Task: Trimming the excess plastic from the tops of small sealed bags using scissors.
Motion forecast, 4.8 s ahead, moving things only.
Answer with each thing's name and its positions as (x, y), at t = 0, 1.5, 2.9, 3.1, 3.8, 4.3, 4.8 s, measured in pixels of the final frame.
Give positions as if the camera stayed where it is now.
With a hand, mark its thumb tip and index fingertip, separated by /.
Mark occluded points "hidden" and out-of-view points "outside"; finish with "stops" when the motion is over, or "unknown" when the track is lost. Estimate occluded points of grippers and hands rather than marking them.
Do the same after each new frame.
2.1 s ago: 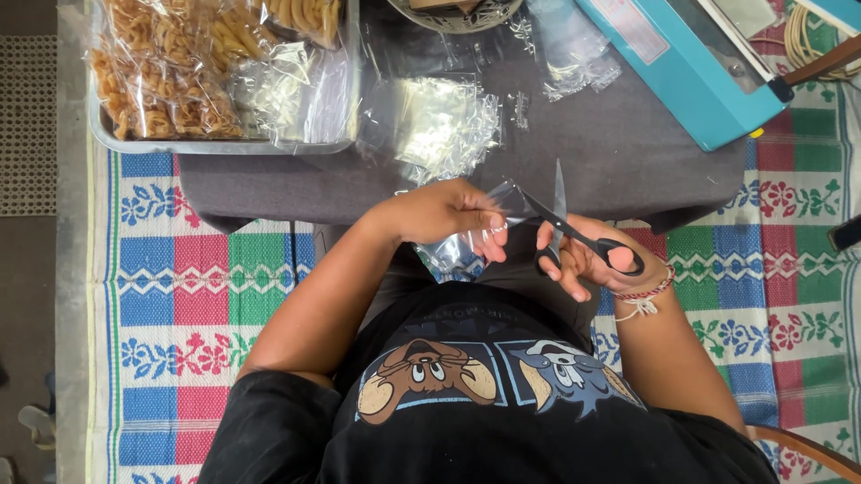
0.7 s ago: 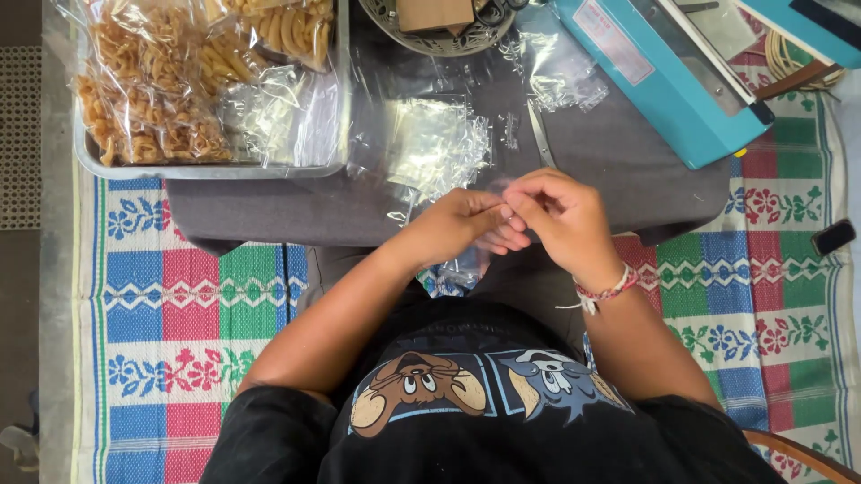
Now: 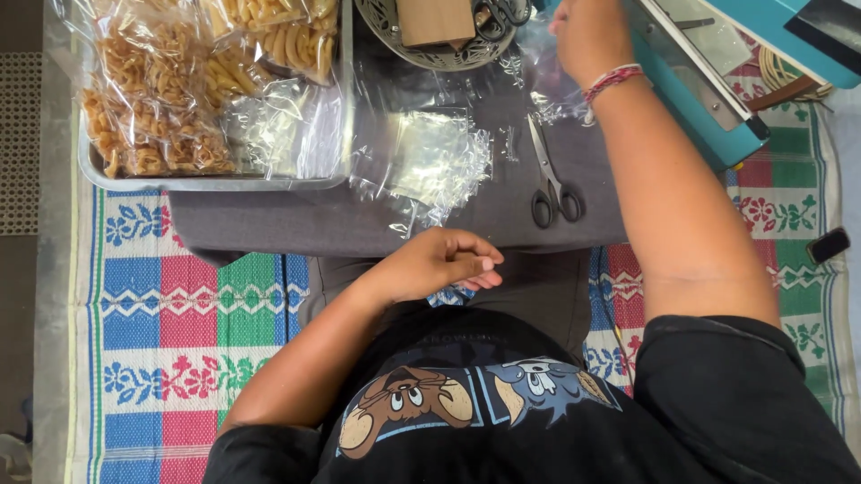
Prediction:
small clear plastic bag: hidden (464, 204) (475, 247) (478, 248) (492, 249) (485, 245) (477, 224)
left hand: (489, 264)/(502, 261) (429, 188)/(460, 184) (455, 183)/(505, 193) (487, 214)/(504, 188) (490, 205)/(488, 200) (481, 212)/(477, 214) (449, 184)/(442, 190)
right hand: (558, 22)/(555, 38) (477, 205)/(466, 177) (476, 220)/(476, 220) (482, 216)/(492, 220) (490, 223)/(488, 224) (484, 234)/(486, 234) (500, 228)/(500, 231)

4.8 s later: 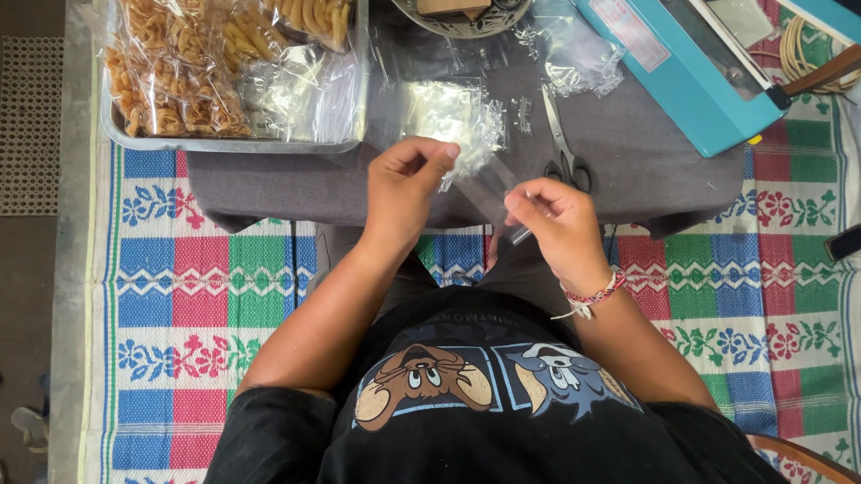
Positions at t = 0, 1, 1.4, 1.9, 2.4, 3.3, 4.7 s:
black-handled scissors: (561, 144) (561, 144) (561, 144) (561, 144) (561, 144) (589, 181) (557, 239)
small clear plastic bag: (487, 188) (484, 176) (487, 245) (499, 251) (493, 253) (482, 241) (472, 232)
left hand: (460, 146)/(453, 152) (419, 142)/(417, 144) (515, 268)/(523, 224) (509, 259)/(520, 277) (508, 251)/(520, 267) (497, 232)/(509, 248) (494, 212)/(507, 233)
right hand: (510, 195)/(510, 198) (547, 167)/(549, 171) (512, 233)/(511, 239) (510, 247)/(514, 247) (507, 254)/(511, 233) (590, 221)/(602, 193) (604, 270)/(544, 260)

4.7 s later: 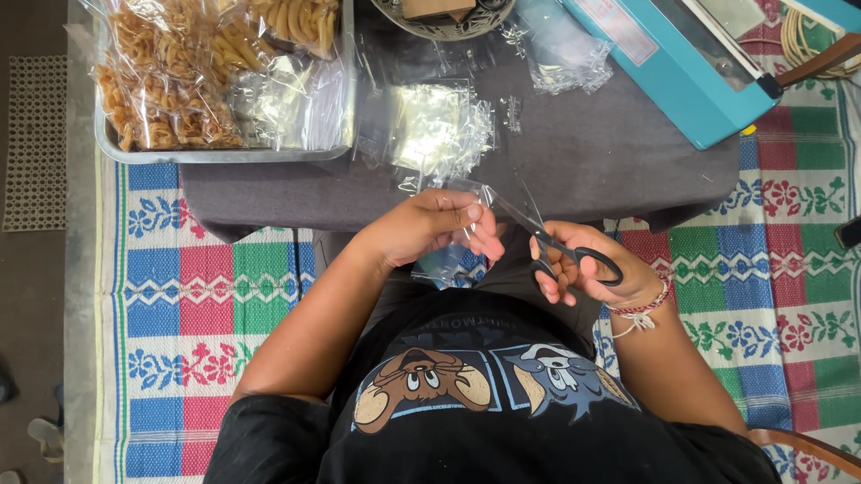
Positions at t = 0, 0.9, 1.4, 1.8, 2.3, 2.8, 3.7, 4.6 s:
black-handled scissors: (541, 235) (523, 229) (524, 228) (554, 219) (555, 160) (532, 148) stops
small clear plastic bag: (460, 231) (465, 251) (461, 252) (459, 261) (467, 234) (471, 232) (550, 39) (552, 40)
left hand: (481, 211)/(495, 231) (502, 236)/(510, 261) (502, 241)/(507, 268) (489, 255)/(493, 280) (489, 221)/(501, 238) (501, 210)/(518, 218) (467, 253)/(481, 253) (466, 250)/(480, 248)
right hand: (591, 265)/(534, 257) (597, 247)/(516, 255) (600, 249)/(519, 254) (630, 253)/(541, 248) (566, 197)/(574, 175) (497, 190)/(495, 192) outside (435, 151)/(441, 148)

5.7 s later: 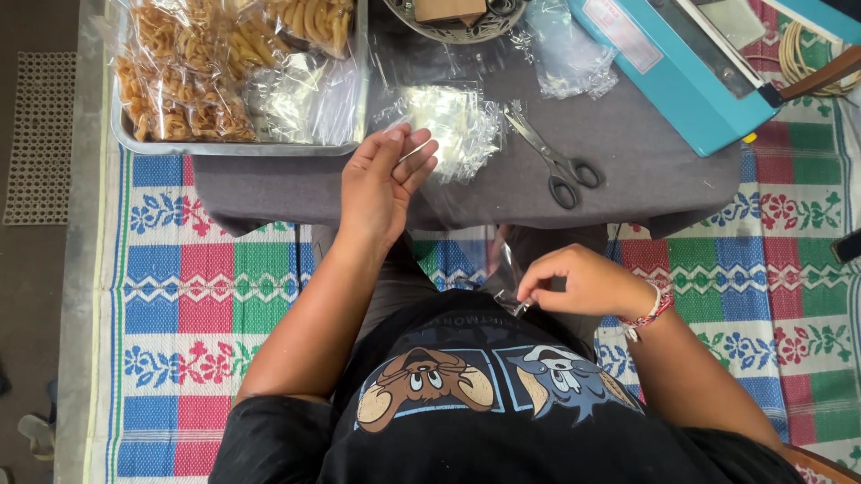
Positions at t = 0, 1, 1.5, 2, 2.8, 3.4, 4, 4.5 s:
small clear plastic bag: (464, 222) (479, 195) (486, 197) (488, 199) (481, 201) (471, 175) (478, 203) (473, 263)
left hand: (396, 136)/(404, 130) (463, 171)/(489, 166) (480, 172)/(491, 169) (478, 175)/(482, 170) (479, 180)/(481, 176) (417, 141)/(419, 135) (428, 156)/(429, 141) (509, 270)/(525, 253)
right hand: (533, 295)/(520, 300) (487, 164)/(491, 155) (502, 166)/(502, 166) (500, 171)/(502, 170) (478, 226)/(480, 205) (525, 181)/(521, 187) (534, 202)/(534, 208) (509, 236)/(511, 245)

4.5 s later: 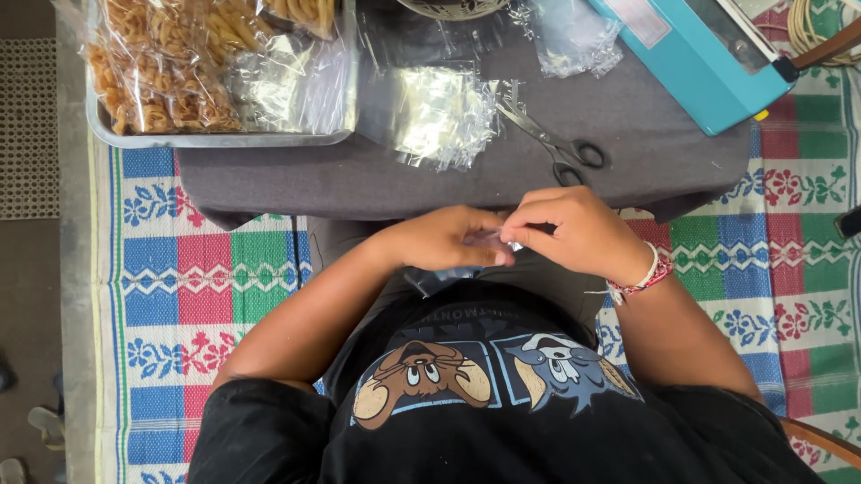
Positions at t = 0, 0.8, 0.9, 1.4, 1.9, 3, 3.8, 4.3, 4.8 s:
black-handled scissors: (548, 140) (548, 140) (548, 140) (548, 140) (548, 140) (569, 213) (542, 217) (536, 211) (530, 199)
small clear plastic bag: (471, 255) (484, 244) (481, 248) (472, 251) (470, 245) (444, 219) (452, 219) (454, 224) (463, 232)
left hand: (508, 263)/(524, 244) (501, 248)/(509, 269) (503, 246)/(513, 267) (498, 232)/(509, 252) (494, 224)/(504, 247) (462, 171)/(484, 196) (473, 180)/(494, 208) (486, 188)/(502, 213) (499, 205)/(512, 228)
right hand: (508, 227)/(510, 237) (515, 205)/(517, 203) (500, 230)/(500, 211) (499, 227)/(505, 225) (519, 201)/(522, 204) (591, 257)/(542, 233) (593, 253)/(529, 255) (604, 241)/(532, 259) (601, 230)/(525, 251)

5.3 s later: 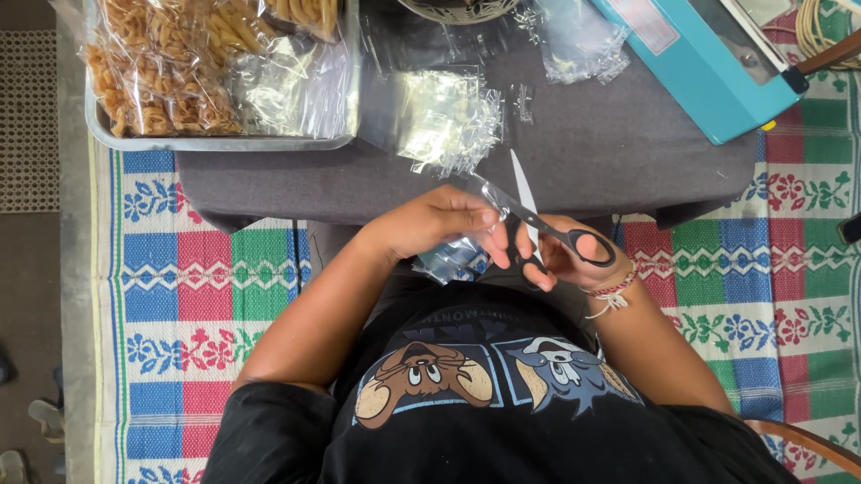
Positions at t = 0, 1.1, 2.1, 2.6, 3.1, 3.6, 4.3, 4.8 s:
black-handled scissors: (529, 216) (515, 224) (517, 218) (585, 166) (567, 144) (554, 139) stops
small clear plastic bag: (463, 239) (446, 240) (455, 243) (457, 236) (455, 219) (475, 219) (587, 16) (555, 34)
left hand: (502, 219)/(513, 239) (479, 228)/(484, 250) (500, 238)/(512, 253) (489, 221)/(497, 241) (484, 194)/(504, 201) (497, 190)/(523, 203) (487, 238)/(494, 246) (443, 239)/(456, 244)
right hand: (604, 238)/(523, 254) (596, 250)/(525, 232) (601, 240)/(521, 223) (566, 185)/(587, 162) (574, 179)/(587, 151) (525, 158)/(521, 150) outside outside

